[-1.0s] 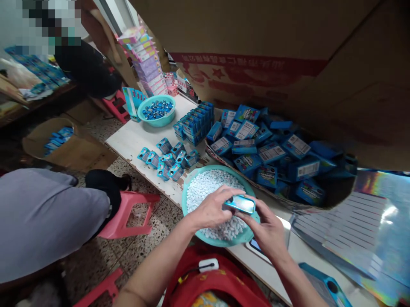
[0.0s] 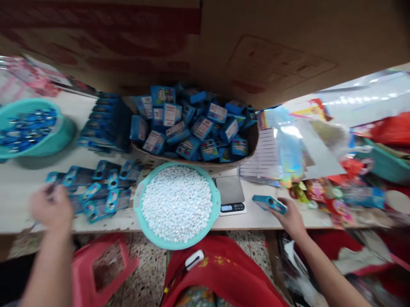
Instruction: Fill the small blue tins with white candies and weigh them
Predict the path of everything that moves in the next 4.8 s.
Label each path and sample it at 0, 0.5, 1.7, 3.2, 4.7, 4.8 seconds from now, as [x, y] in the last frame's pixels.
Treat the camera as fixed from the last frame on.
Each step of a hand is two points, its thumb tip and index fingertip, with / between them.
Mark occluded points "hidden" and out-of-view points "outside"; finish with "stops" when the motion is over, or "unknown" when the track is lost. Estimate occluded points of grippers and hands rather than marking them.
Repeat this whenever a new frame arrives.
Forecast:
small blue candy tin: [269, 204] [245, 189] [194, 203] [183, 202] [205, 192] [201, 193]
left hand: [81, 193]/[80, 186] [172, 187]/[169, 186] [159, 188]/[168, 196] [148, 190]/[159, 199] [174, 182]/[173, 189] [166, 181]/[168, 188]
right hand: [268, 208]/[275, 200] [250, 196]/[252, 186] [189, 217]/[190, 203] [178, 216]/[181, 201] [204, 202]/[208, 189] [200, 204]/[203, 190]

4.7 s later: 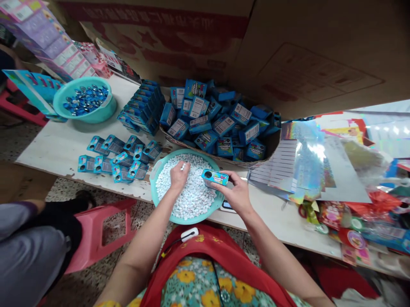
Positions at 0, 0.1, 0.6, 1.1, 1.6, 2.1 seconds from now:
small blue candy tin: [215, 178] [211, 178] [195, 179] [195, 177] [194, 180] [197, 181]
left hand: [190, 163]/[188, 169] [184, 159]/[184, 166] [173, 153]/[175, 163] [175, 151]/[178, 163] [173, 151]/[175, 158] [177, 151]/[181, 157]
right hand: [214, 183]/[219, 174] [209, 184]/[214, 174] [191, 185]/[194, 177] [192, 184]/[195, 175] [190, 185]/[194, 175] [193, 185]/[197, 176]

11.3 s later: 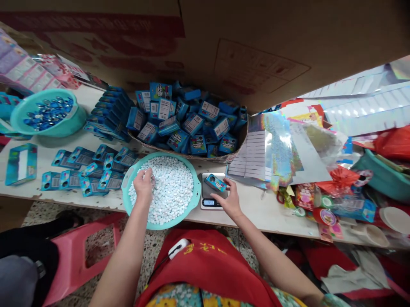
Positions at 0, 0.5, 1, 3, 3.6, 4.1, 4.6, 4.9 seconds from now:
small blue candy tin: [215, 182] [218, 183] [182, 182] [217, 184] [217, 184] [216, 185] [171, 190] [168, 186]
small blue candy tin: hidden hidden hidden [279, 192] [255, 196] [252, 195] stops
left hand: [151, 170]/[152, 175] [164, 175]/[165, 173] [156, 164]/[166, 168] [169, 184]/[167, 182] [200, 178]/[201, 171] [175, 172]/[172, 180] [136, 166]/[144, 178] [138, 164]/[153, 170]
right hand: [214, 195]/[225, 180] [216, 186]/[221, 180] [177, 188]/[179, 177] [297, 189]/[283, 178] [256, 198]/[263, 191] [216, 191]/[222, 180] [172, 196]/[172, 184] [169, 193]/[167, 181]

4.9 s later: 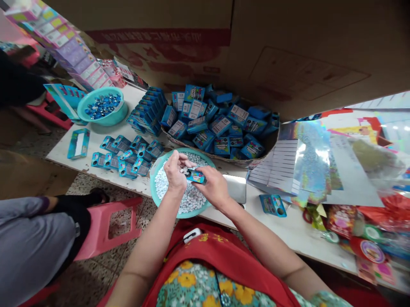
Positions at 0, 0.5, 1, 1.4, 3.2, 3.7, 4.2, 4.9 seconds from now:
small blue candy tin: [195, 177] [242, 182] [241, 186] [241, 186] [89, 195] [87, 161] [88, 156] [88, 156]
small blue candy tin: [273, 205] [273, 205] [273, 205] [273, 205] hidden hidden [235, 183] [233, 187]
left hand: [177, 151]/[186, 158] [179, 161]/[178, 162] [186, 168]/[183, 169] [195, 169]/[191, 169] [89, 195]/[76, 190] [89, 163]/[85, 158] [98, 179]/[96, 176] [186, 167]/[180, 165]
right hand: [195, 182]/[195, 171] [238, 185]/[242, 178] [278, 196]/[292, 188] [288, 217]/[295, 210] unknown

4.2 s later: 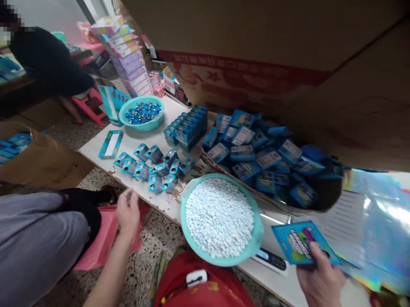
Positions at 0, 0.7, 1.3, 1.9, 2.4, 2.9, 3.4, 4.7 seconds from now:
small blue candy tin: [304, 243] [319, 260] outside [320, 295] [287, 263] [247, 229] [249, 221] [253, 218]
left hand: [136, 193]/[133, 188] [229, 199]/[220, 193] [225, 194]/[223, 195] [219, 190]/[219, 194] [220, 192]/[220, 196] unknown
right hand: [314, 242]/[313, 234] [307, 254]/[307, 241] outside/[363, 267] [359, 281]/[301, 245] [293, 249]/[283, 236] [238, 230]/[243, 219] [241, 224]/[245, 215] [247, 222]/[249, 213]

